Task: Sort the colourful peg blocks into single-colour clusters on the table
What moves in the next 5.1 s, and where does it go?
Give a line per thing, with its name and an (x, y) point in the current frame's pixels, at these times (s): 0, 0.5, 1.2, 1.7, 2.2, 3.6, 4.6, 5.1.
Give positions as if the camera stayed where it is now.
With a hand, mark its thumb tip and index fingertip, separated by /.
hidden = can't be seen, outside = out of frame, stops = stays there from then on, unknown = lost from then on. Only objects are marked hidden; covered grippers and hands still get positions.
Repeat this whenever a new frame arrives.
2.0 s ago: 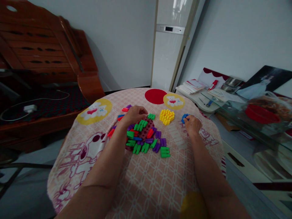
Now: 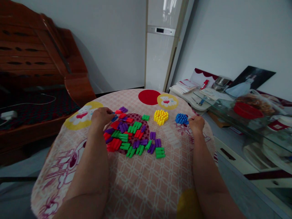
blue peg block: (115, 119) (153, 117) (184, 121) (186, 123) hidden hidden hidden hidden
green peg block: (132, 130) (132, 130) (132, 130) (132, 130) (132, 130) (132, 130) (133, 129) (157, 128)
left hand: (114, 115)/(113, 116) (152, 116)/(152, 112) (155, 117)/(156, 115) (152, 115)/(153, 113) (126, 101)/(127, 100) (135, 126)/(139, 119) (134, 132)/(139, 121) (156, 129)/(160, 125)
right hand: (191, 119)/(189, 120) (182, 113)/(180, 117) (185, 122)/(183, 121) (187, 123)/(186, 121) (170, 125)/(169, 126) (161, 133)/(162, 138) (162, 133)/(162, 138) (158, 132)/(159, 133)

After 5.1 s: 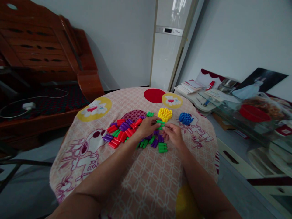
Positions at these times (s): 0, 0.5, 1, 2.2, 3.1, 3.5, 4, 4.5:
green peg block: (161, 124) (167, 129) stops
green peg block: (143, 121) (143, 121) (144, 122) (169, 127) (169, 128) (169, 128) hidden hidden
green peg block: (150, 114) (150, 114) (150, 114) (150, 114) (153, 118) (158, 119) (167, 123) (170, 127)
left hand: (160, 125)/(163, 122) (145, 117)/(148, 114) (143, 124)/(145, 121) (145, 115)/(147, 113) (150, 119)/(152, 117) (155, 119)/(158, 115) (162, 125)/(164, 121) (168, 150)/(166, 145)
right hand: (162, 128)/(162, 130) (168, 128)/(170, 131) (171, 124)/(172, 131) (171, 126)/(173, 130) (174, 122)/(174, 130) (173, 123)/(172, 128) (171, 125)/(170, 125) (172, 126)/(172, 130)

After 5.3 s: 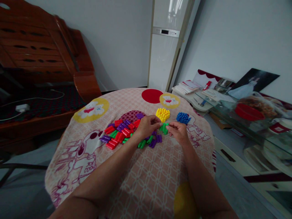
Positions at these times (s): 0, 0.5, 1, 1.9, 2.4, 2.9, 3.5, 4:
green peg block: (165, 127) (171, 125) hidden hidden hidden hidden hidden hidden
green peg block: (113, 134) (113, 134) (113, 134) (148, 129) (174, 128) (172, 130) hidden hidden
green peg block: (134, 135) (134, 135) (134, 135) (134, 135) (134, 135) (134, 135) (139, 128) (161, 122)
left hand: (162, 124)/(160, 123) (135, 105)/(134, 105) (113, 127)/(115, 128) (147, 128)/(145, 126) (146, 126)/(147, 125) (133, 123)/(134, 122) (137, 130)/(137, 129) (158, 122)/(159, 122)
right hand: (167, 127)/(167, 128) (173, 126)/(173, 127) (175, 123)/(177, 129) (159, 130)/(158, 131) (176, 129)/(174, 127) (174, 133)/(174, 130) (172, 126)/(172, 126) (181, 120)/(180, 122)

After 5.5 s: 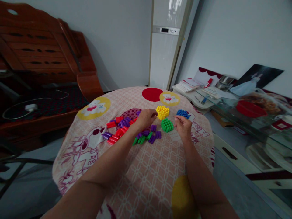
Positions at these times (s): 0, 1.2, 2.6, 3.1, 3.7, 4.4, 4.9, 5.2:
green peg block: (141, 140) (156, 126) (172, 124) hidden hidden hidden hidden hidden
green peg block: hidden hidden (130, 139) (134, 132) (152, 124) (173, 118) (171, 122) hidden
left hand: (155, 117)/(158, 116) (156, 126)/(152, 124) (127, 136)/(131, 138) (133, 132)/(132, 131) (154, 126)/(150, 123) (145, 122)/(146, 121) (137, 135)/(135, 136) (137, 143)/(136, 142)
right hand: (175, 119)/(174, 117) (160, 127)/(159, 123) (173, 122)/(172, 124) (178, 117)/(176, 117) (152, 129)/(153, 126) (174, 117)/(172, 116) (174, 116)/(171, 117) (179, 116)/(176, 115)

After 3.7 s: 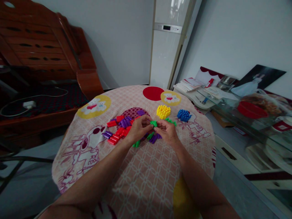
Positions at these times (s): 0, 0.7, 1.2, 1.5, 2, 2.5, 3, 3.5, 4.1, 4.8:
green peg block: (154, 124) (174, 118) (173, 122) hidden hidden hidden hidden hidden hidden hidden
green peg block: (136, 144) (136, 144) (136, 144) (136, 146) (150, 125) (179, 118) (174, 123) hidden hidden hidden
green peg block: (150, 136) (150, 136) (150, 136) (150, 136) (150, 136) (150, 136) (150, 136) (151, 132) (178, 124) (176, 127)
left hand: (156, 126)/(152, 123) (147, 121)/(147, 121) (138, 135)/(136, 136) (138, 143)/(137, 141) (151, 125)/(147, 125) (148, 122)/(147, 121) (140, 120)/(140, 120) (150, 133)/(152, 133) (149, 126)/(151, 124) (128, 113)/(130, 110)
right hand: (154, 129)/(154, 126) (176, 117)/(174, 116) (175, 116)/(172, 117) (181, 116)/(177, 115) (152, 127)/(152, 126) (182, 116)/(180, 116) (177, 120)/(176, 123) (157, 128)/(156, 129) (181, 125)/(180, 122) (182, 128)/(177, 125)

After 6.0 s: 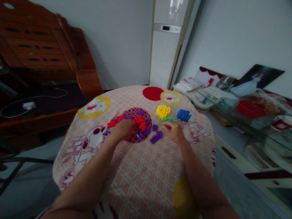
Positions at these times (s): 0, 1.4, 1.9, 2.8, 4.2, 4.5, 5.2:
red peg block: (133, 128) (189, 120) (191, 125) stops
red peg block: hidden hidden (135, 122) (150, 124) (192, 126) stops
left hand: (134, 131)/(135, 128) (140, 118)/(141, 115) (131, 118)/(134, 114) (148, 124)/(151, 121) (143, 119)/(146, 116) (136, 118)/(138, 115) (142, 124)/(144, 120)
right hand: (163, 127)/(162, 129) (189, 121)/(190, 121) (194, 120)/(196, 120) (160, 125)/(157, 123) (191, 126)/(191, 128) unknown

